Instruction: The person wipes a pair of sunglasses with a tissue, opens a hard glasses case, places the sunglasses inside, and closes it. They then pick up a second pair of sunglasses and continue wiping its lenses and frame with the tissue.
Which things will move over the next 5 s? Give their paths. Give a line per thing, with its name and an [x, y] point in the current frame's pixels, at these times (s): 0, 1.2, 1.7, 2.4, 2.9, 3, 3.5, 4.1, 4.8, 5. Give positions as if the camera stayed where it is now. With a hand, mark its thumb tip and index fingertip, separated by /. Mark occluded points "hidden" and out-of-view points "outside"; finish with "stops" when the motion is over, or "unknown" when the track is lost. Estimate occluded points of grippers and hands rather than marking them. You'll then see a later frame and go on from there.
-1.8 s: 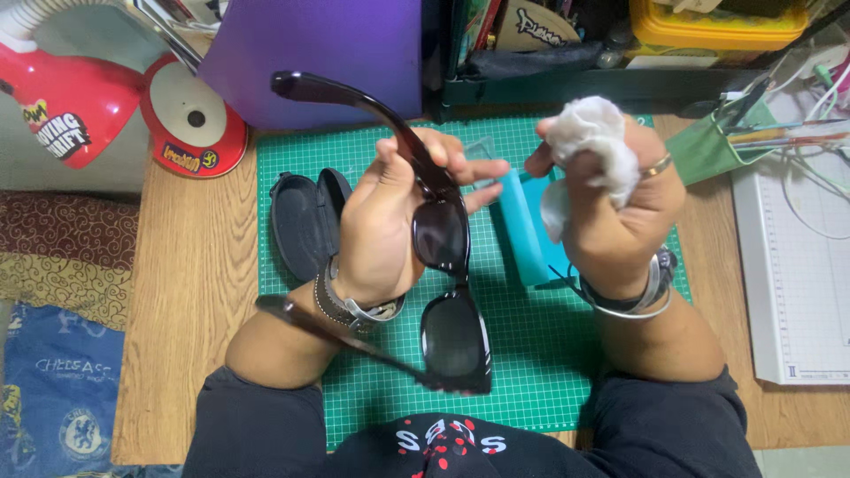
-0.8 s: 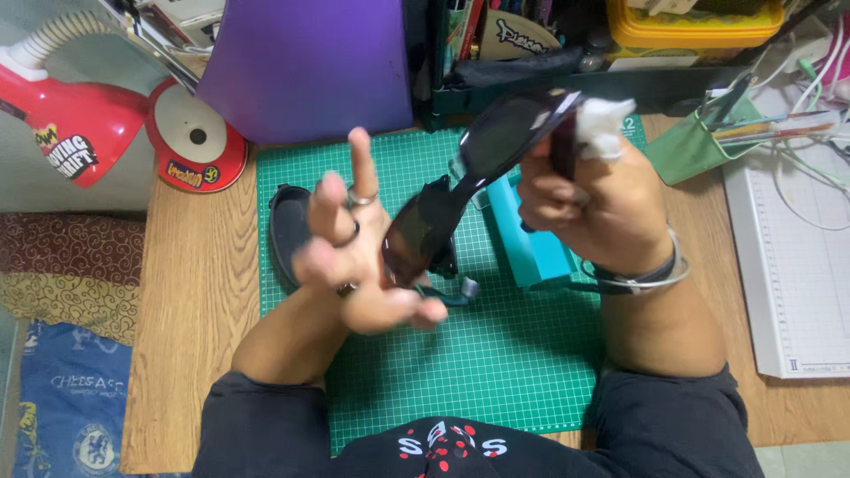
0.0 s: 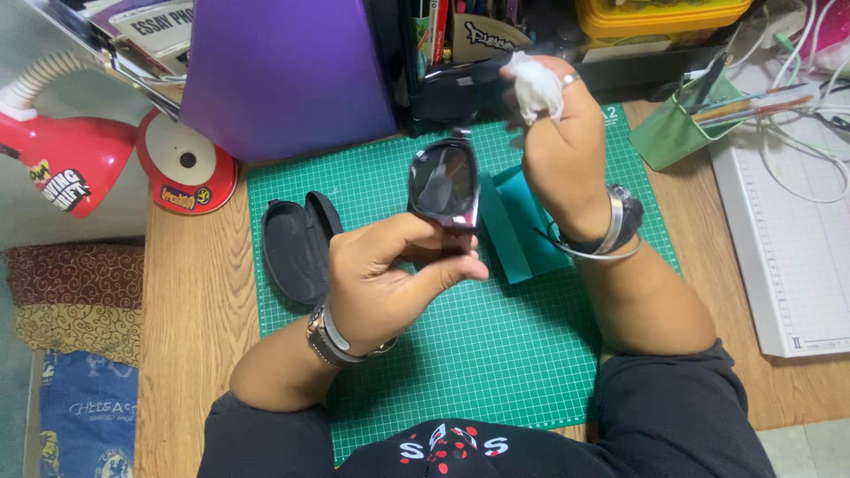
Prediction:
glossy dark brown sunglasses: [454, 139] [415, 132] [397, 147] [441, 169] [468, 163] [489, 155] [454, 165] [479, 160] [380, 153] [401, 160]
white tissue: [535, 88] [488, 181] [486, 170] [478, 135] [499, 158] [517, 184] [487, 171] [493, 172] [506, 140] [481, 171]
left hand: [472, 262]/[460, 230] [409, 188]/[400, 148] [414, 181]/[411, 153] [465, 209]/[395, 128] [471, 219]/[444, 160] [478, 226]/[460, 168] [466, 217]/[423, 142] [477, 230]/[456, 146] [400, 178]/[285, 117] [422, 185]/[321, 126]
right hand: [536, 106]/[515, 72] [506, 184]/[472, 155] [488, 183]/[486, 157] [500, 166]/[498, 128] [478, 184]/[473, 168] [469, 195]/[463, 174] [493, 180]/[467, 167] [476, 179]/[466, 176] [521, 136]/[531, 114] [486, 167]/[494, 152]

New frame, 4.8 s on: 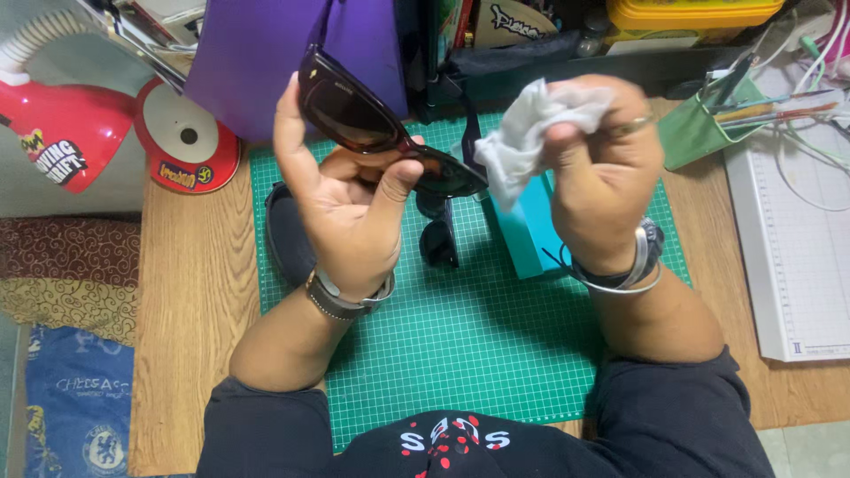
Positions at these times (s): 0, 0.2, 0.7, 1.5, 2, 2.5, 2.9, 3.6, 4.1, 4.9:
glossy dark brown sunglasses: [398, 139] [419, 148] [442, 150] [427, 158] [420, 157] [488, 193] [480, 186] [395, 145] [392, 127] [474, 179]
white tissue: [531, 133] [502, 163] [478, 176] [531, 153] [474, 184] [477, 168] [469, 166] [459, 165] [455, 191] [483, 146]
left hand: [418, 167]/[301, 97] [439, 175]/[338, 108] [456, 186]/[396, 106] [433, 171]/[380, 107] [441, 184]/[396, 105] [467, 182]/[456, 132] [476, 187]/[455, 123] [406, 154]/[352, 83] [404, 159]/[354, 80] [471, 201]/[454, 128]
right hand: [549, 129]/[559, 107] [508, 160]/[517, 145] [473, 175]/[496, 179] [520, 161]/[556, 142] [479, 200]/[479, 201] [490, 197]/[487, 187] [505, 205]/[500, 205] [486, 190]/[457, 176] [493, 207]/[475, 201] [514, 183]/[502, 148]

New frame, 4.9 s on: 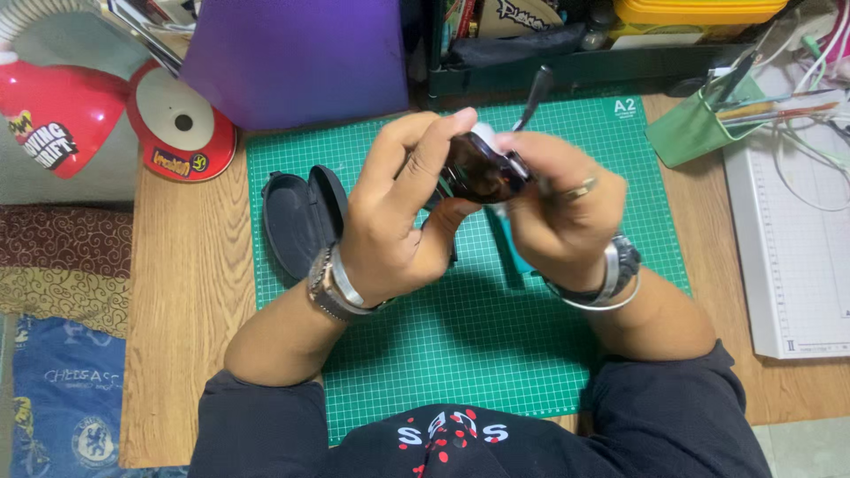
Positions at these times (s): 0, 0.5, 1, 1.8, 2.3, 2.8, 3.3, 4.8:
glossy dark brown sunglasses: [478, 170] [379, 131] [399, 133] [457, 133] [473, 163] [458, 148] [409, 160] hidden
white tissue: [487, 137] [449, 136] [506, 129] [462, 158] [567, 125] [517, 139] [465, 203] hidden
black zippered glasses case: [304, 220] [304, 220] [304, 220] [304, 220] [304, 220] [304, 220] [328, 234] [373, 206]
left hand: [474, 193]/[460, 117] [380, 147]/[330, 79] [371, 116]/[382, 64] [460, 176]/[484, 136] [470, 177]/[479, 114] [464, 180]/[428, 135] [354, 187]/[319, 144] [413, 290]/[408, 213]
right hand: [517, 176]/[507, 140] [473, 177]/[460, 169] [517, 160]/[510, 162] [489, 167]/[465, 172] [589, 122]/[586, 90] [449, 212]/[472, 110] [420, 207]/[422, 134] [424, 199]/[401, 177]

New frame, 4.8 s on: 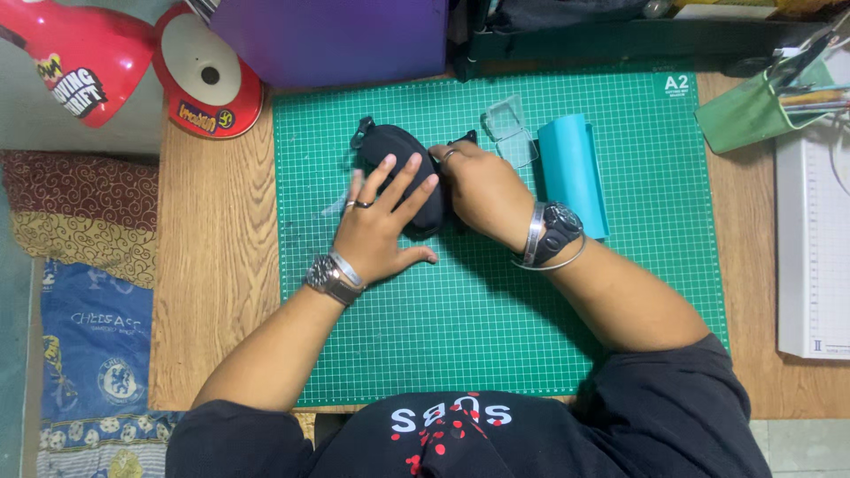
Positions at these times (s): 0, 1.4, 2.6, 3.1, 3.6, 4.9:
glossy dark brown sunglasses: hidden [374, 123] hidden hidden [331, 137] hidden
white tissue: hidden [503, 177] hidden hidden [505, 233] hidden
black zippered glasses case: [401, 175] [356, 117] [341, 124] [339, 136] [344, 126] [408, 130]
left hand: [433, 263]/[434, 184] [251, 86]/[363, 52] [247, 114]/[356, 60] [248, 145]/[355, 66] [233, 131]/[364, 40] [414, 109]/[437, 78]
right hand: [451, 171]/[430, 146] [472, 188]/[476, 142] [470, 219]/[492, 218] [451, 278]/[448, 228] [458, 238]/[467, 220] [482, 188]/[502, 181]

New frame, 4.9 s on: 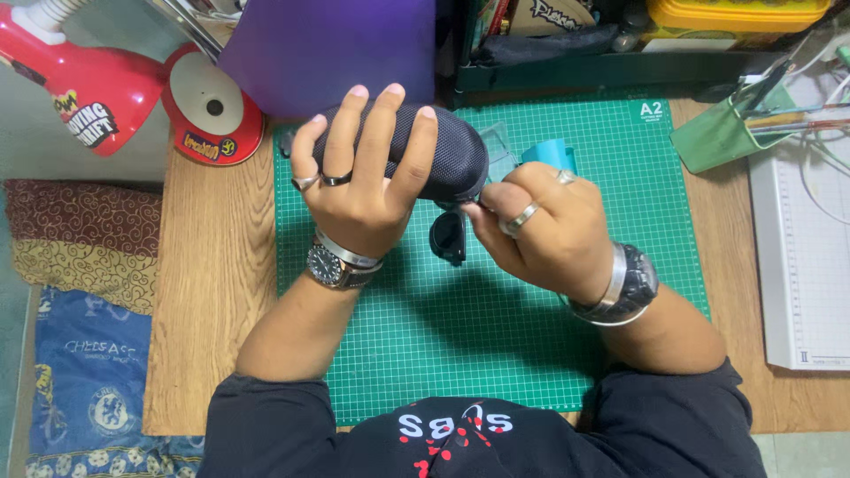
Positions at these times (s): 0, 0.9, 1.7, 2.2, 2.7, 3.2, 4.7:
white tissue: hidden [509, 194] [541, 165] hidden hidden hidden [466, 187]
black zippered glasses case: [398, 154] [389, 149] [389, 136] [374, 166] [352, 181] stops
matte black sunglasses: [449, 228] [449, 228] [449, 228] [449, 228] [459, 195] [415, 143] [460, 136]
teal glasses case: [549, 159] [549, 159] [549, 159] [550, 193] [526, 182] [436, 227] [449, 219]
left hand: [405, 135]/[426, 108] [379, 195]/[350, 92] [398, 134]/[347, 84] [391, 168]/[353, 108] [441, 209]/[441, 147] [406, 129]/[395, 83] [447, 155]/[450, 144]
right hand: [470, 207]/[488, 201] [470, 189]/[474, 202] [500, 167]/[517, 169] [524, 219]/[574, 172] [503, 229]/[520, 202] [474, 242]/[449, 222] [476, 185]/[465, 173]

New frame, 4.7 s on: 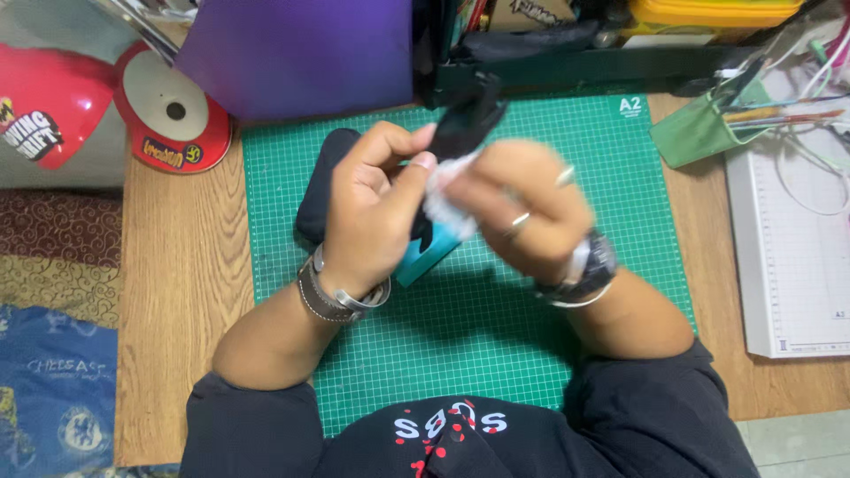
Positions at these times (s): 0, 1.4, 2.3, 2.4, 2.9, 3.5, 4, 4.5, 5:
white tissue: [452, 194] [419, 225] [518, 176] [511, 160] [475, 182] [489, 178] [474, 185] [468, 188] [467, 178]
matte black sunglasses: [449, 153] [424, 117] [446, 153] [460, 149] [412, 117] [462, 192] [439, 191] stops
left hand: [430, 159]/[432, 148] [377, 151]/[402, 125] [417, 183]/[410, 115] [412, 179]/[395, 97] [354, 137]/[297, 68] [440, 187]/[459, 132] [441, 196]/[467, 159] [446, 200]/[458, 174] [436, 204]/[450, 168]
right hand: [462, 191]/[450, 180] [431, 247]/[404, 228] [494, 175]/[483, 168] [506, 165]/[502, 158] [467, 159]/[459, 146] [505, 156]/[485, 151] [495, 169]/[485, 162] [481, 172]/[471, 171] [480, 173]/[471, 171]

